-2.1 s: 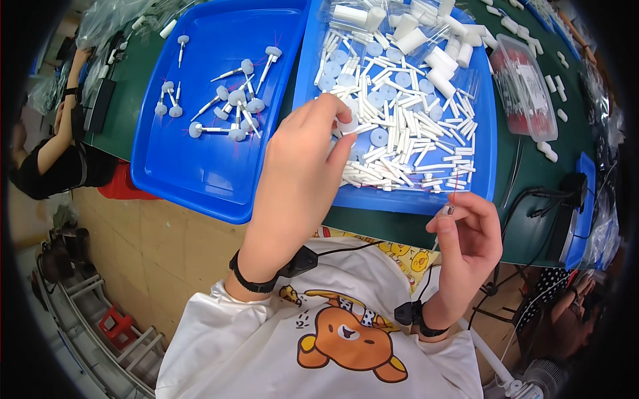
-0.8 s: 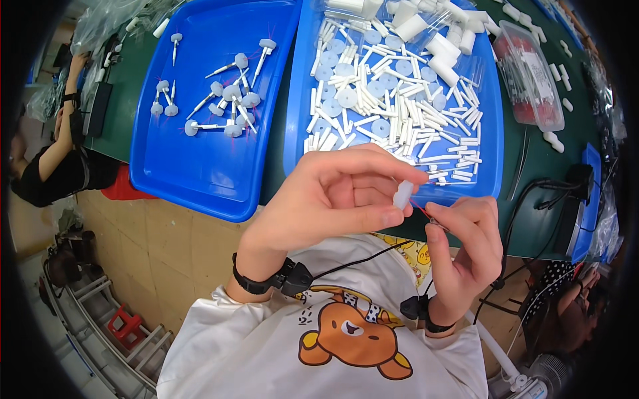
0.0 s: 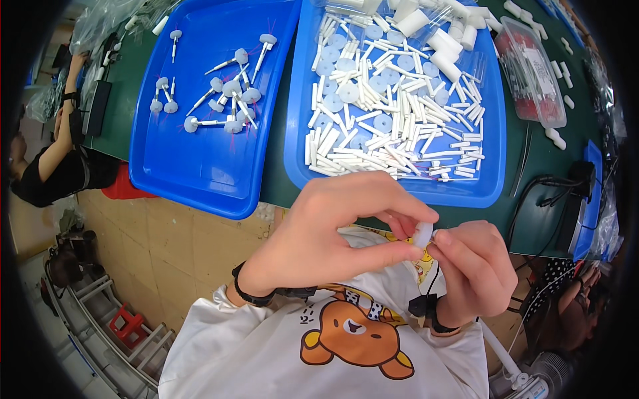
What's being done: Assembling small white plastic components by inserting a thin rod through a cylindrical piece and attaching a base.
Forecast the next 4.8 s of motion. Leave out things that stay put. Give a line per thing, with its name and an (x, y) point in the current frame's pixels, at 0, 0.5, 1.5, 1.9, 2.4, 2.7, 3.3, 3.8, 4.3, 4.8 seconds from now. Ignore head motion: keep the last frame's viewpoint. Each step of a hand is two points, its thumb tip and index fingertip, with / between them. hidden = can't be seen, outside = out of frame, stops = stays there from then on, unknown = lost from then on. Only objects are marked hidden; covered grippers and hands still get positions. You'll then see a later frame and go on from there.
pale blue round base disc: (422, 235) (417, 239) (398, 258) (196, 138) (208, 156) (216, 168) stops
thin white rod with red wires: (434, 237) (429, 236) (424, 262) (215, 122) (217, 129) (218, 134) (220, 143) stops
left hand: (407, 257)/(430, 217) (401, 254)/(420, 221) (382, 268)/(392, 245) (205, 149)/(187, 132) (239, 148)/(216, 110) (286, 147)/(281, 123) (389, 163)/(393, 155) (362, 137)/(369, 128) (379, 136)/(389, 113) (379, 131)/(378, 116)
right hand: (426, 253)/(443, 231) (419, 246)/(438, 229) (398, 266)/(399, 245) (452, 199)/(453, 188) (433, 163)/(437, 150) (441, 155)/(444, 143) (433, 164)/(437, 148) (429, 159)/(432, 149) (445, 155)/(448, 143) (443, 153)/(447, 145)

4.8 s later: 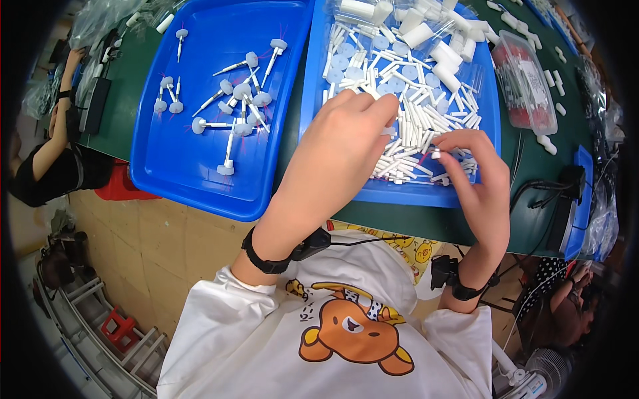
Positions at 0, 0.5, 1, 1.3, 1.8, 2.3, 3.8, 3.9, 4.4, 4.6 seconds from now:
pale blue round base disc: (388, 131) (400, 166) (408, 177) (407, 168) (408, 171) (418, 199) (329, 189) (328, 185) (326, 166) (331, 173)
thin white rod with red wires: (437, 154) (458, 172) (453, 188) (451, 187) (452, 189) (439, 201) (372, 205) (372, 200) (371, 182) (375, 182)
narrow white sleeve tube: hidden hidden hidden hidden hidden hidden (396, 149) (399, 147) (425, 190) (425, 184)
left hand: (383, 138)/(383, 124) (412, 195)/(416, 146) (402, 199)/(428, 150) (393, 181)/(420, 146) (403, 190)/(416, 150) (410, 225)/(427, 182) (332, 200)/(331, 168) (330, 196)/(331, 167) (323, 168)/(333, 161) (334, 183)/(337, 167)
right hand: (442, 159)/(446, 151) (456, 178)/(469, 166) (450, 195)/(465, 182) (452, 202)/(461, 185) (454, 200)/(465, 183) (442, 214)/(454, 196) (414, 156)/(417, 146) (416, 155)/(419, 146) (427, 197)/(434, 183) (427, 192)/(435, 178)

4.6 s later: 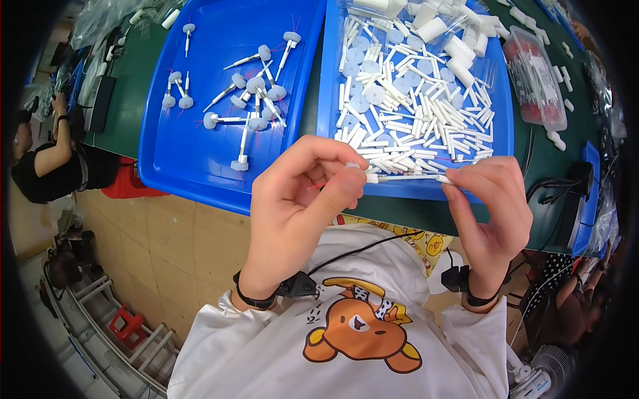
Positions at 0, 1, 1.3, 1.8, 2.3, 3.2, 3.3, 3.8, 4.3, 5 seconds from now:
pale blue round base disc: (352, 168) (383, 184) (386, 191) (309, 161) (232, 133) (222, 167) stops
thin white rod with red wires: (397, 178) (420, 199) (418, 198) (390, 217) (266, 128) (231, 143) stops
narrow white sleeve tube: (444, 180) (435, 202) (430, 200) (353, 162) (269, 127) (231, 142) stops
thin white rod with red wires: hidden hidden hidden hidden hidden hidden hidden (451, 178) (448, 187) (463, 188)
left hand: (357, 178)/(358, 162) (391, 195)/(386, 176) (392, 204)/(387, 180) (376, 200)/(374, 206) (240, 137)/(237, 128) (395, 175)/(392, 167) (410, 181)/(400, 170) (426, 186)/(419, 176) (433, 192)/(430, 186) (439, 193)/(438, 182)
right hand: (445, 187)/(455, 173) (411, 206)/(422, 193) (409, 208)/(416, 193) (387, 230)/(398, 211) (416, 165)/(421, 141) (463, 148)/(472, 126) (467, 151)/(477, 132) (501, 173)/(505, 163) (448, 204)/(460, 178) (455, 196)/(464, 180)

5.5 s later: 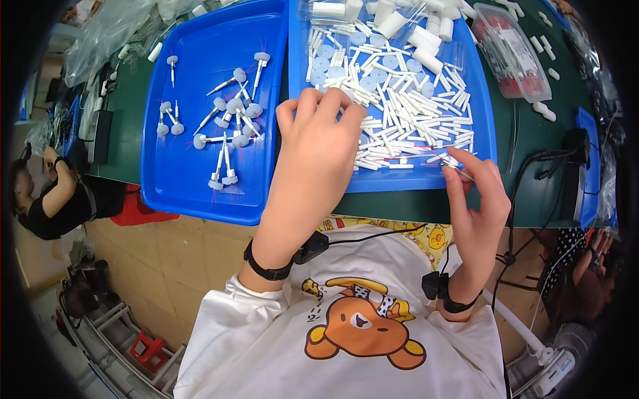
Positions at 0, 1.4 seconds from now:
thin white rod with red wires: (451, 163) (457, 181)
left hand: (353, 131)/(360, 119) (389, 165)/(390, 129)

